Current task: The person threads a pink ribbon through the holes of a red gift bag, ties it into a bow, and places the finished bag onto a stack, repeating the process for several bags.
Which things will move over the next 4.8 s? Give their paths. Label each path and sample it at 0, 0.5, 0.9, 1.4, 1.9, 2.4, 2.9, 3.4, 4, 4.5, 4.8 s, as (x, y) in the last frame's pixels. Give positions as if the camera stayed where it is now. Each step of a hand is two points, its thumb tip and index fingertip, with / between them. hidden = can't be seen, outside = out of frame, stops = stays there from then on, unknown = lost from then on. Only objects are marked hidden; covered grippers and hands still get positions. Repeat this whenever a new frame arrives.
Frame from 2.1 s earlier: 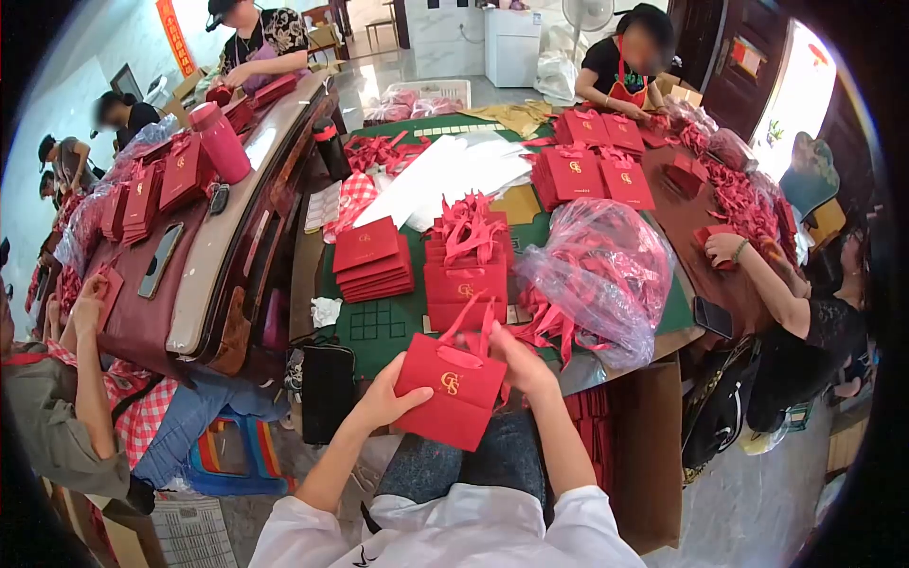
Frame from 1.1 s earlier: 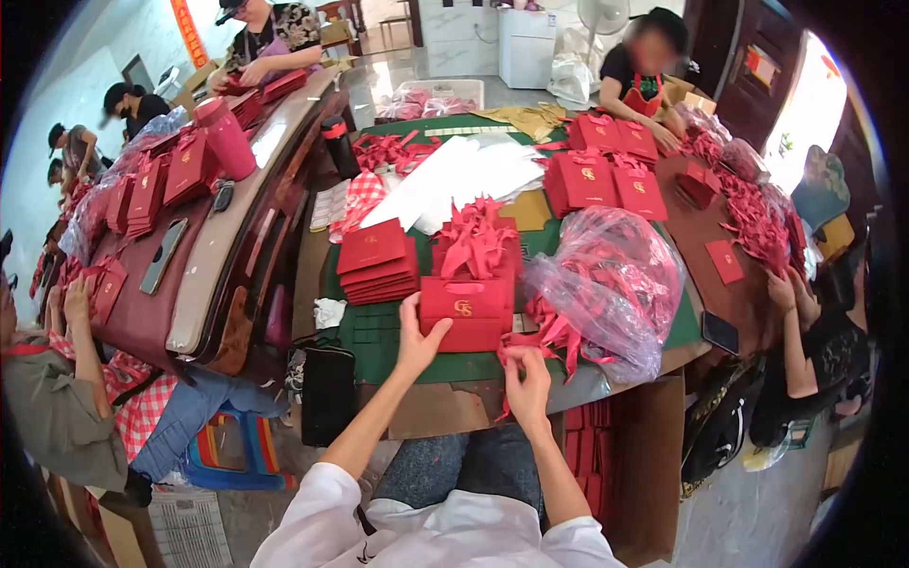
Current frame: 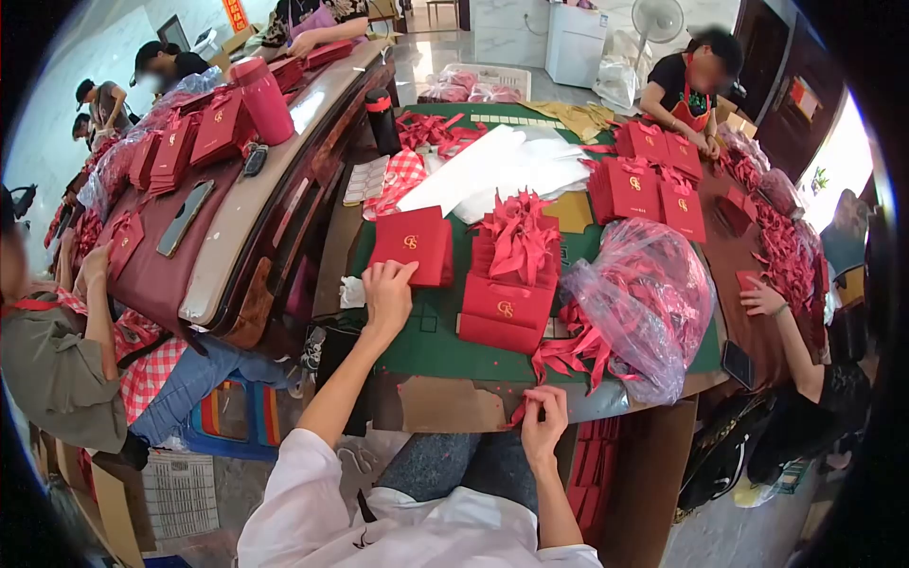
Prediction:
red gift bag with gold logo: (406, 244) (427, 383) (444, 401) (456, 411) (461, 413) (459, 415) (459, 417) (460, 416) (450, 414) (476, 408) (477, 395)
pink ribbon: (520, 409) (522, 404) (531, 399) (512, 388) (501, 393) (518, 381) (521, 383) (520, 384) (506, 394) (513, 386) (529, 364)
left hand: (406, 283)/(414, 263) (424, 421)/(443, 406) (453, 395)/(453, 365) (471, 401)/(468, 377) (474, 393)/(478, 383) (472, 403)/(479, 391) (478, 405)/(484, 397) (479, 398)/(476, 390) (474, 416)/(481, 409) (492, 399)/(492, 395) (480, 350)/(481, 345)
right hand: (534, 399)/(531, 393) (525, 413)/(518, 403) (512, 428)/(513, 420) (486, 398)/(494, 394) (487, 399)/(493, 397) (487, 398)/(490, 398) (490, 403)/(494, 399) (488, 402)/(490, 393) (492, 405)/(491, 401) (514, 359)/(515, 364) (538, 363)/(541, 356)

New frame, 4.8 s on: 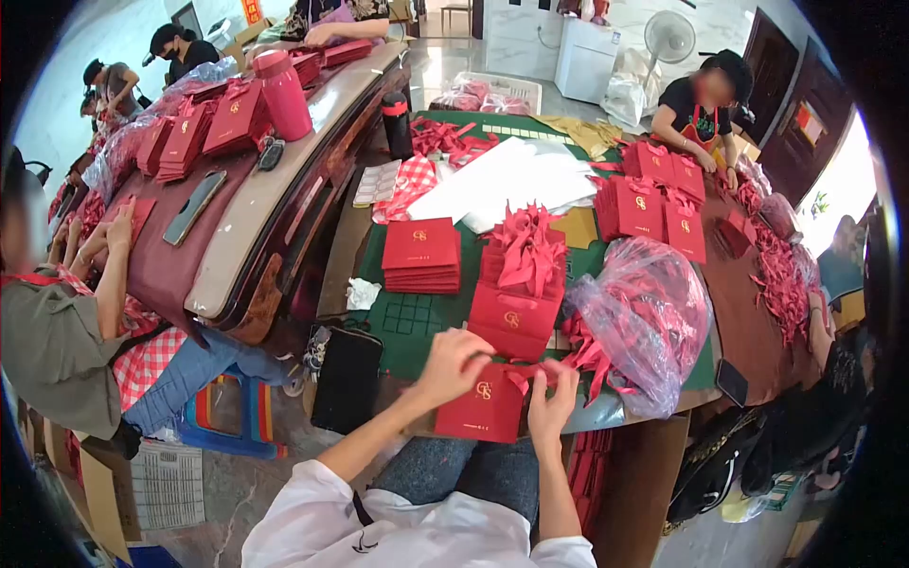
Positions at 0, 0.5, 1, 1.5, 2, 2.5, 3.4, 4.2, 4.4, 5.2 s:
stack of flat red gift bags: (422, 256) (420, 258) (422, 262) (419, 290) (418, 304) stops
pink ribbon: (531, 373) (525, 377) (526, 374) (524, 378) (524, 378) (525, 376) (513, 395) (508, 397) (501, 410) (500, 393)
left hand: (486, 358)/(487, 353) (443, 237)/(419, 222) (452, 252)/(423, 231) (440, 281)/(419, 256) (440, 295)/(424, 268) (460, 364)/(461, 357) (500, 394)/(500, 386) (501, 429)/(504, 415) (478, 434)/(482, 433) (464, 417)/(460, 403)
right hand: (541, 372)/(545, 366) (514, 397)/(521, 388) (511, 393)/(515, 380) (425, 320)/(442, 307) (423, 347)/(441, 335) (526, 397)/(532, 386) (514, 413)/(526, 402) (505, 403)/(509, 402) (512, 397)/(519, 401) (468, 418)/(469, 412)

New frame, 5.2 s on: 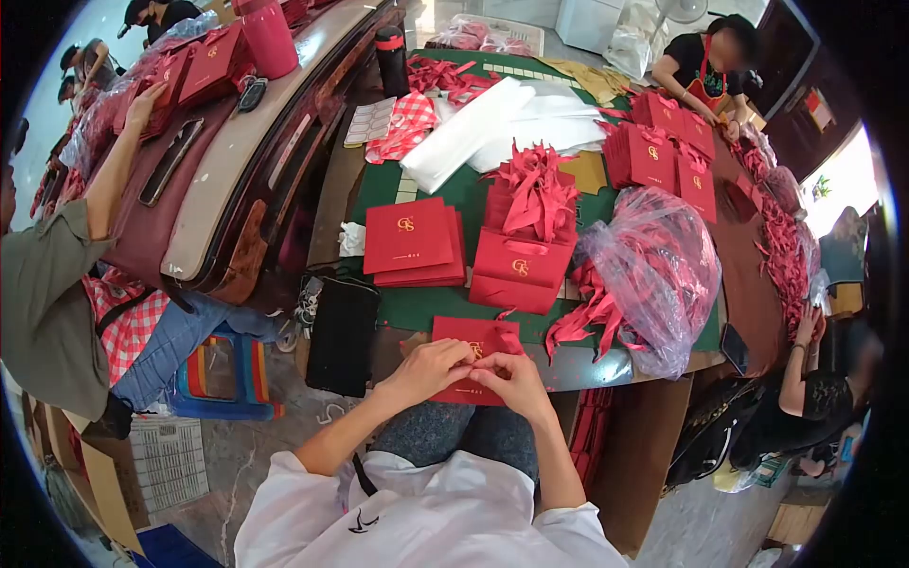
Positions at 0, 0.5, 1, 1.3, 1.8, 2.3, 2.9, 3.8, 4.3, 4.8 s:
red gift bag with gold logo: (474, 361) (479, 370) (484, 372) (483, 373) (485, 377) (484, 377) (475, 381) (477, 384) (478, 381) (486, 361)
pink ribbon: (507, 345) (514, 339) (517, 347) (514, 344) (514, 346) (509, 329) (483, 360) (493, 354) (496, 354) (506, 351)
left hand: (470, 373)/(465, 357) (454, 345)/(458, 329) (458, 341)/(460, 336) (457, 345)/(459, 341) (463, 352)/(460, 343) (468, 362)/(464, 352) (475, 368)/(476, 362) (486, 327)/(477, 319) (496, 333)/(489, 330) (475, 341)/(462, 297)
right hand: (474, 374)/(474, 367) (477, 347)/(482, 345) (475, 355)/(482, 354) (470, 356)/(479, 358) (470, 356)/(477, 352) (485, 345)/(487, 344) (482, 343)/(485, 346) (510, 325)/(517, 327) (509, 327)/(506, 325) (535, 325)/(532, 327)

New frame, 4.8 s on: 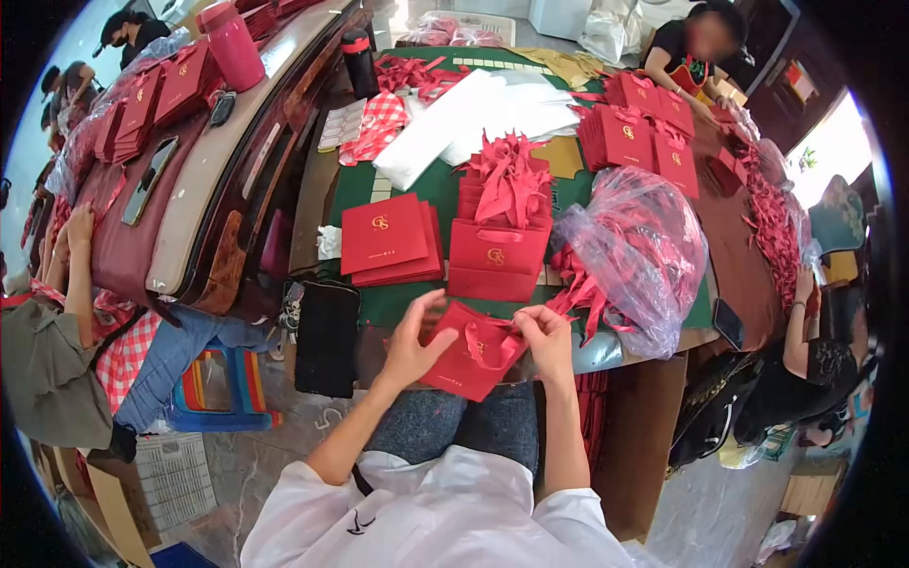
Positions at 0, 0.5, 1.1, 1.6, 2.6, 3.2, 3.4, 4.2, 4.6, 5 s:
red gift bag with gold logo: (469, 354) (468, 397) (464, 387) (449, 376) (456, 380) (458, 375) (460, 377) (449, 377) (465, 382) (455, 364)
pink ribbon: (490, 342) (501, 331) (485, 321) (452, 314) (466, 315) (462, 322) (464, 324) (483, 339) (479, 322) (475, 307)
pink ribbon: hidden hidden hidden hidden (533, 329) (527, 329) (528, 330) (527, 328) (491, 348) (500, 359)
left hand: (456, 334)/(440, 291) (457, 410)/(454, 358) (453, 391)/(450, 353) (470, 396)/(477, 372) (467, 362)/(469, 341) (472, 360)/(477, 348) (470, 361)/(477, 350) (487, 382)/(488, 379) (489, 386)/(485, 378) (474, 340)/(468, 332)
right hand: (516, 314)/(513, 316) (522, 295)/(517, 297) (468, 354)/(481, 336) (504, 339)/(498, 329) (483, 364)/(489, 360) (480, 358)/(490, 362) (484, 361)/(493, 360) (492, 370)/(491, 370) (499, 329)/(497, 331) (501, 381)/(509, 377)

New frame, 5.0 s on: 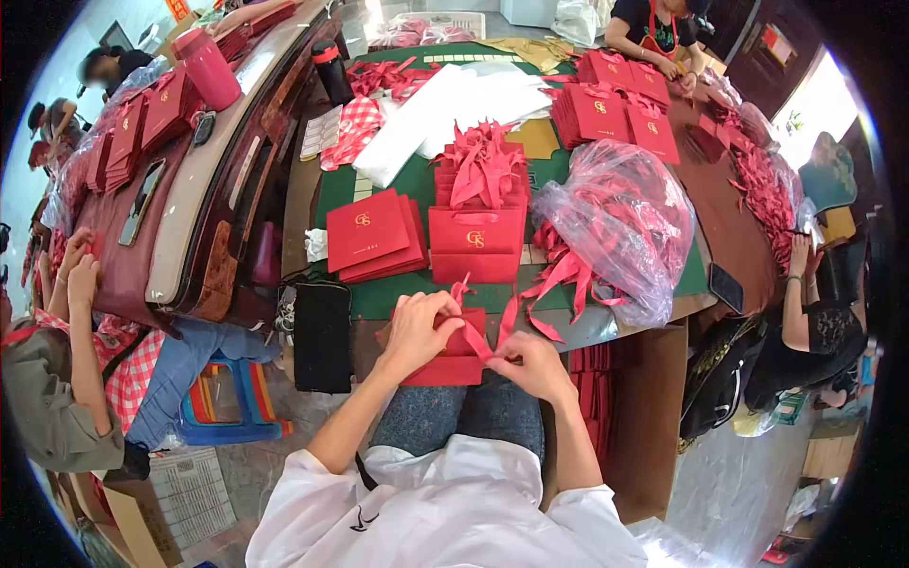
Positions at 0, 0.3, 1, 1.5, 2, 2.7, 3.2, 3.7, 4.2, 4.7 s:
pink ribbon: (459, 290) (477, 281) (461, 286) (461, 286) (461, 286) (450, 299) (449, 301) (444, 302) (446, 298) (456, 313)
pink ribbon: (490, 339) (483, 340) (480, 332) (488, 309) (500, 307) (483, 306) (482, 308) (479, 309) (490, 311) (469, 366)
left hand: (461, 322)/(454, 315) (474, 307)/(469, 299) (462, 365)/(463, 363) (450, 347)/(440, 340) (425, 316)/(420, 296) (424, 325)/(428, 315) (424, 326)/(425, 320) (422, 326)/(422, 322) (433, 327)/(426, 317) (444, 354)/(443, 348)
right hand: (493, 361)/(501, 358) (480, 344)/(487, 348) (497, 295)/(507, 294) (451, 358)/(453, 340) (466, 342)/(470, 337) (443, 330)/(451, 331) (436, 334)/(446, 337) (433, 338)/(444, 339) (455, 334)/(451, 314) (453, 337)/(449, 340)

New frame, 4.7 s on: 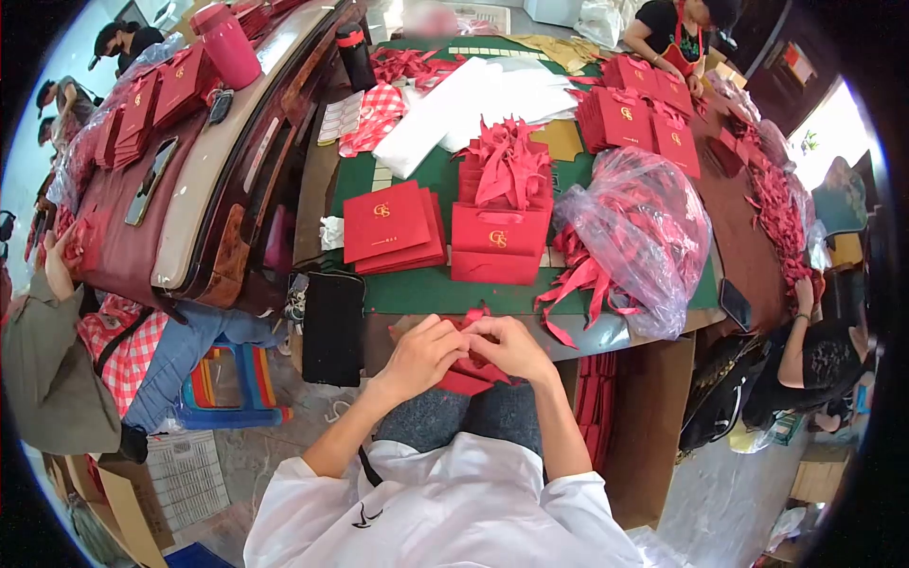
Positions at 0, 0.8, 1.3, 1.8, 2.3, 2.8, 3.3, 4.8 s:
red gift bag with gold logo: (463, 358) (462, 372) (464, 372) (466, 377) (470, 377) (468, 376) (481, 368) (502, 263)
pink ribbon: (474, 314) (472, 310) (477, 315) hidden hidden hidden (484, 321) (493, 203)
pink ribbon: (484, 368) (473, 349) (479, 352) (479, 344) (482, 353) (477, 361) (507, 344) (512, 208)
left hand: (460, 355)/(460, 349) (459, 320)/(449, 316) (477, 314)/(472, 300) (473, 317)/(467, 306) (476, 316)/(471, 311) (482, 320)/(477, 314) (473, 371)/(465, 318) (482, 253)/(449, 215)
right hand: (469, 337)/(465, 340) (521, 337)/(526, 331) (510, 326)/(514, 321) (494, 315)/(493, 310) (489, 314)/(485, 309) (491, 317)/(486, 315) (508, 306)/(505, 305) (540, 340)/(539, 335)

